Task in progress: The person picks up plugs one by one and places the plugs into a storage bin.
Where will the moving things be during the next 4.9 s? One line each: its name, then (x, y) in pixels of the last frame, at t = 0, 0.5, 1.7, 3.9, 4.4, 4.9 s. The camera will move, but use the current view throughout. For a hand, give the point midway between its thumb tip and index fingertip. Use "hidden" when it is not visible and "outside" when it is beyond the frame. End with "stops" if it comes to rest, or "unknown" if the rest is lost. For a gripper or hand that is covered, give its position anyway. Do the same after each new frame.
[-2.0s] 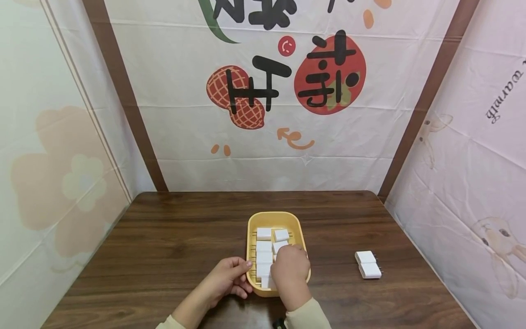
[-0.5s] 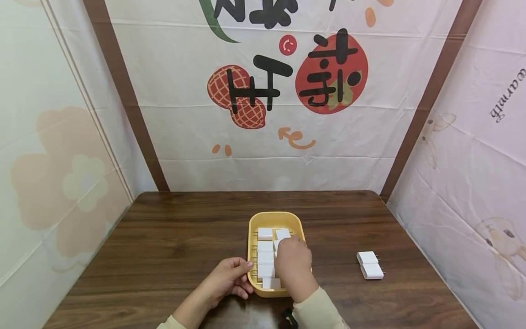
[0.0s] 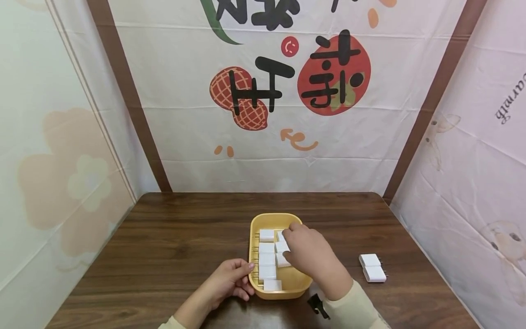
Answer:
right hand: (274, 248) (275, 253) (330, 245) unknown

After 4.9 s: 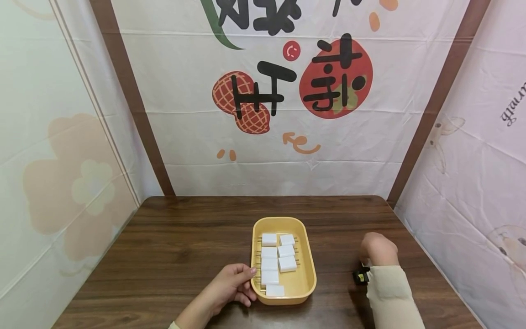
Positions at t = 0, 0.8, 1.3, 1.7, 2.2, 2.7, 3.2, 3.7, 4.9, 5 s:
white charger plug: hidden (349, 244) (340, 242) (334, 240) (321, 242) (306, 248) (295, 257) (288, 265) (285, 276) (285, 276)

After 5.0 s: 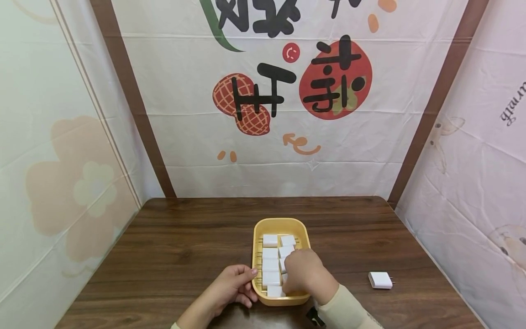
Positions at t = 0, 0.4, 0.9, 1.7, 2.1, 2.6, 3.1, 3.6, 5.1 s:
right hand: (280, 283) (280, 282) (279, 278) (279, 275) (279, 272) (278, 270) (278, 267) (278, 264) (309, 249)

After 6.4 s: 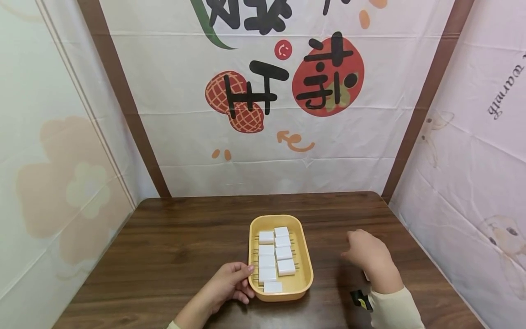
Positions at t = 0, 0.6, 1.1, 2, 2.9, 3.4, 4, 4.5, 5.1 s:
white charger plug: (367, 276) (367, 276) (372, 278) (370, 271) (369, 270) (366, 265) (365, 260) (362, 255) (351, 249)
right hand: (332, 249) (346, 257) (357, 269) (360, 272) (361, 273) (359, 267) (357, 263) (354, 258) (344, 251)

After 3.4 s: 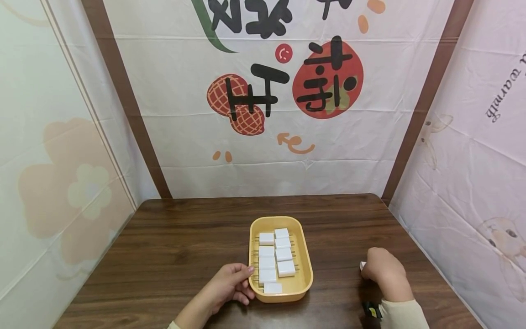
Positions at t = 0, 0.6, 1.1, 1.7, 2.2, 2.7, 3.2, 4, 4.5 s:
white charger plug: (363, 266) (362, 261) (359, 255) (348, 249) (338, 245) (334, 243) (330, 242) (323, 248) (318, 254)
right hand: (357, 268) (356, 264) (353, 259) (343, 252) (333, 249) (328, 246) (324, 245) (319, 251) (314, 255)

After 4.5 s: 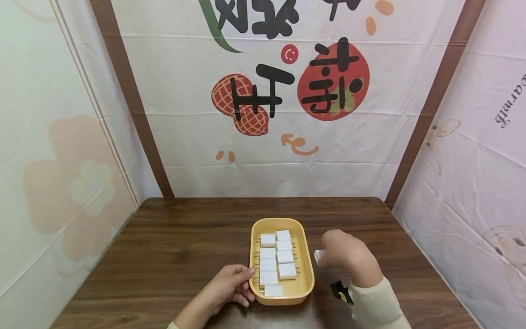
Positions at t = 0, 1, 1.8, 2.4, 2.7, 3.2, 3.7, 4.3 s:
white charger plug: (320, 257) (308, 266) (297, 270) (292, 274) (289, 276) (286, 279) (284, 281) (284, 283)
right hand: (316, 258) (304, 268) (296, 272) (289, 276) (286, 278) (282, 282) stops

